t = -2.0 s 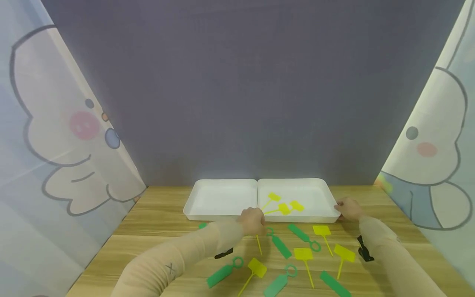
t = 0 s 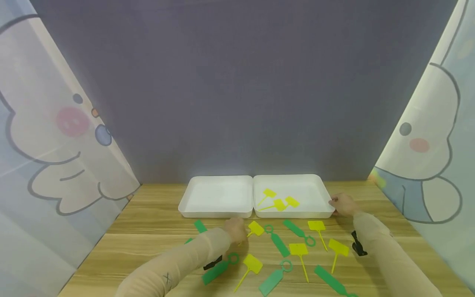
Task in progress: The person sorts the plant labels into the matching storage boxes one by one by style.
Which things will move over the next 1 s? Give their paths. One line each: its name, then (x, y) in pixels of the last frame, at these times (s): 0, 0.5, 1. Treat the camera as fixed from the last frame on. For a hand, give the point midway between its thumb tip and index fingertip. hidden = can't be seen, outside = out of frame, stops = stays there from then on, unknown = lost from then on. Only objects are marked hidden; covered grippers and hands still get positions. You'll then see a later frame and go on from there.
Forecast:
yellow T-shaped plant label: (255, 229) (256, 229) (262, 219)
left hand: (244, 245) (245, 247) (249, 234)

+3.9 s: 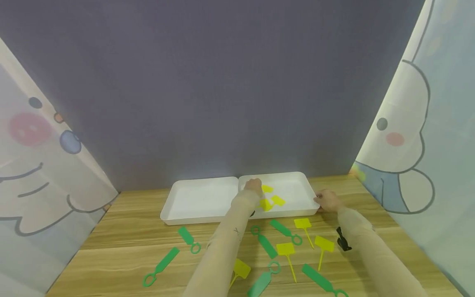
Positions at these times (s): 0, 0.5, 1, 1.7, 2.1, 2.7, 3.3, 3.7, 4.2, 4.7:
left hand: (259, 196) (261, 197) (259, 197) (248, 213) (236, 237) (231, 288) outside (228, 295) (225, 290) (224, 289)

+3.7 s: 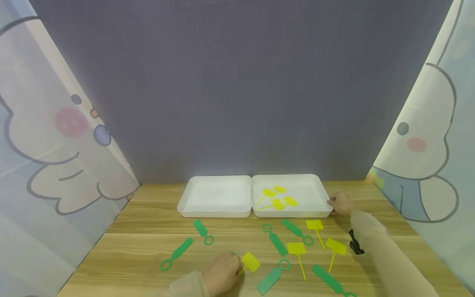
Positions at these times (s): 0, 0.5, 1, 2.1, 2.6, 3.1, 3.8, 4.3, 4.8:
yellow T-shaped plant label: (250, 263) (251, 265) (252, 265) (252, 266) (253, 261) (259, 237) (274, 179) (294, 181) (300, 194)
left hand: (237, 286) (235, 280) (234, 280) (233, 282) (235, 276) (242, 251) (263, 191) (284, 191) (287, 204)

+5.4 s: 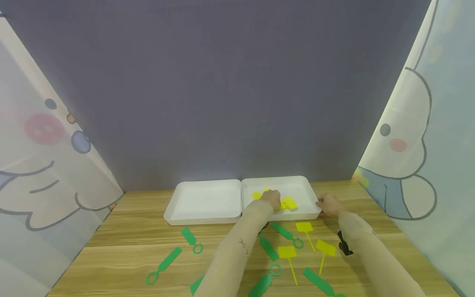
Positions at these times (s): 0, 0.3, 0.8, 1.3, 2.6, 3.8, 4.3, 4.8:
yellow T-shaped plant label: hidden hidden hidden hidden hidden (292, 249) (295, 255) (300, 258)
left hand: (280, 209) (281, 210) (283, 211) (282, 210) (278, 224) (298, 283) (289, 279) (289, 274)

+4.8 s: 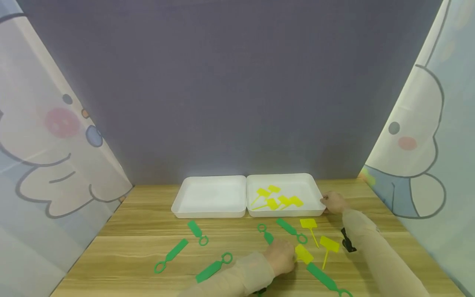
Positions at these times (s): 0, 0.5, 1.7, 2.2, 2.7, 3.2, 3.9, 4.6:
yellow T-shaped plant label: (304, 254) (304, 255) (305, 258) (306, 258) (305, 254) (306, 250) (294, 203) hidden
left hand: (292, 269) (291, 269) (290, 272) (291, 274) (291, 266) (289, 260) (278, 215) unknown

